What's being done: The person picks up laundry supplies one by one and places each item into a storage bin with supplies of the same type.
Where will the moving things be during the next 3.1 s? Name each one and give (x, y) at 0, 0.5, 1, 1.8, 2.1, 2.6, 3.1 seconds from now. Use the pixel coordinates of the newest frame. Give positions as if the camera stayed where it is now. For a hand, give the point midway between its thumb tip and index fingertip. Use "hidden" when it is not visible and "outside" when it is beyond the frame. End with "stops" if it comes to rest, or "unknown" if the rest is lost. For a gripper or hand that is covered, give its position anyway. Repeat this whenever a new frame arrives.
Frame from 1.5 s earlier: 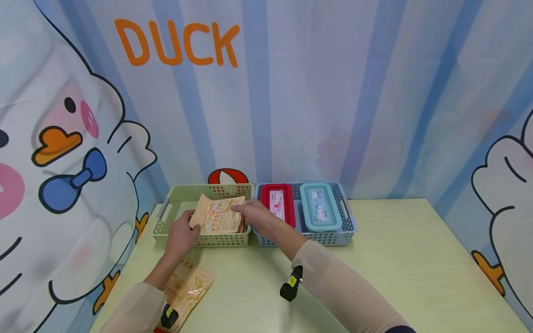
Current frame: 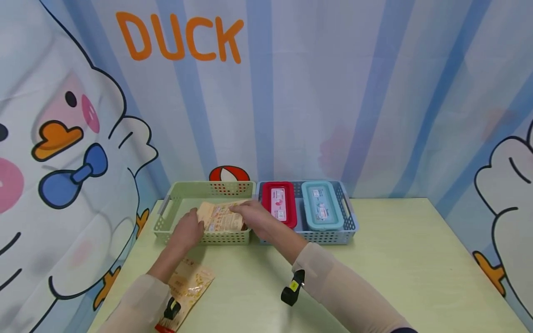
beige laundry pouch with red stripe: (186, 290) (186, 290) (186, 290) (186, 290) (186, 290) (186, 290) (173, 296)
left hand: (204, 212) (205, 213) (207, 211) (203, 226) (198, 246) unknown
right hand: (235, 206) (236, 205) (238, 204) (219, 227) (213, 244) (211, 256) (212, 274)

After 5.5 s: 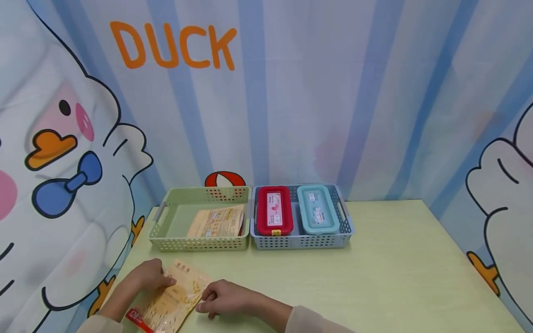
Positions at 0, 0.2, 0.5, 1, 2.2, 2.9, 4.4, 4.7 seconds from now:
beige laundry pouch with red stripe: (172, 299) (172, 298) (174, 296) (178, 283) (191, 262) (201, 248) (206, 211) (207, 209)
right hand: (206, 293) (206, 292) (205, 289) (205, 280) (219, 244) (227, 227) (248, 207) (248, 202)

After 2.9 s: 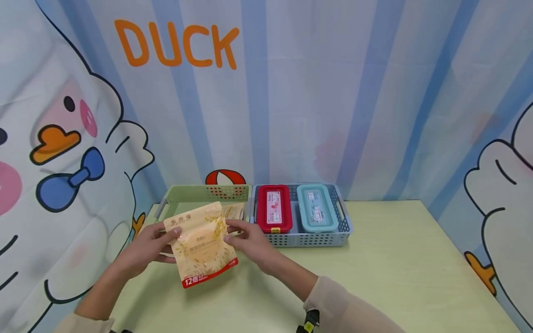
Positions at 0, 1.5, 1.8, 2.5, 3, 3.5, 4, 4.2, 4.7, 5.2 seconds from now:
beige laundry pouch with red stripe: (201, 244) (207, 208) (208, 206) (210, 195) (214, 188) (214, 191) (217, 199) (216, 204) (218, 211) (218, 215)
left hand: (189, 226) (189, 201) (191, 202) (193, 197) (193, 191) (194, 193) (199, 199) (199, 202) (202, 209) (203, 214)
right hand: (227, 224) (248, 205) (248, 200) (248, 182) (249, 178) (249, 175) (248, 180) (245, 184) (242, 191) (238, 195)

